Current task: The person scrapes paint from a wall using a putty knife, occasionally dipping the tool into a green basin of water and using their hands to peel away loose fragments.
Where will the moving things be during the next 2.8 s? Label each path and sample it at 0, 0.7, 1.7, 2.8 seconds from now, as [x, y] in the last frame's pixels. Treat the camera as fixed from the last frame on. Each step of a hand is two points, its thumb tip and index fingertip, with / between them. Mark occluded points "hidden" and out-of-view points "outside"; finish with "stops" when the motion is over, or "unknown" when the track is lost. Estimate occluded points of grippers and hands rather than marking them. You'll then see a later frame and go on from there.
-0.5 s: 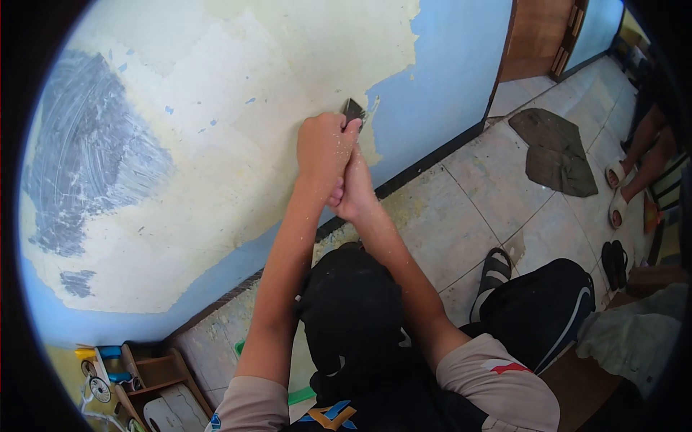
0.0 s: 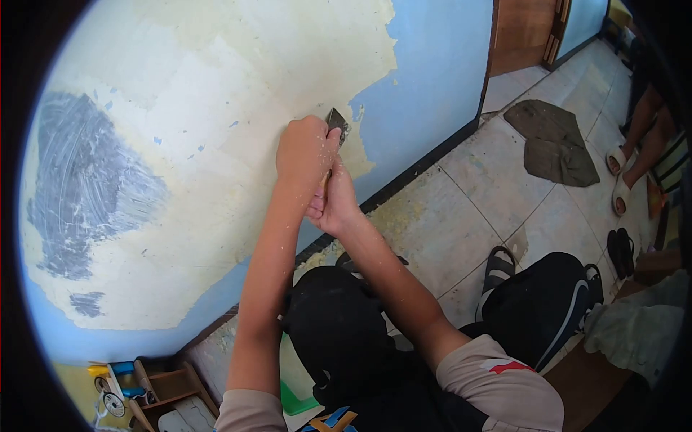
metal putty knife: [335, 127] [352, 117] [345, 125] [343, 143]
left hand: [335, 130]/[319, 143] [351, 123]/[338, 138] [341, 135]/[326, 145] [345, 160]/[325, 166]
right hand: [333, 144]/[318, 176] [349, 130]/[336, 152] [349, 139]/[340, 172] [354, 152]/[350, 188]

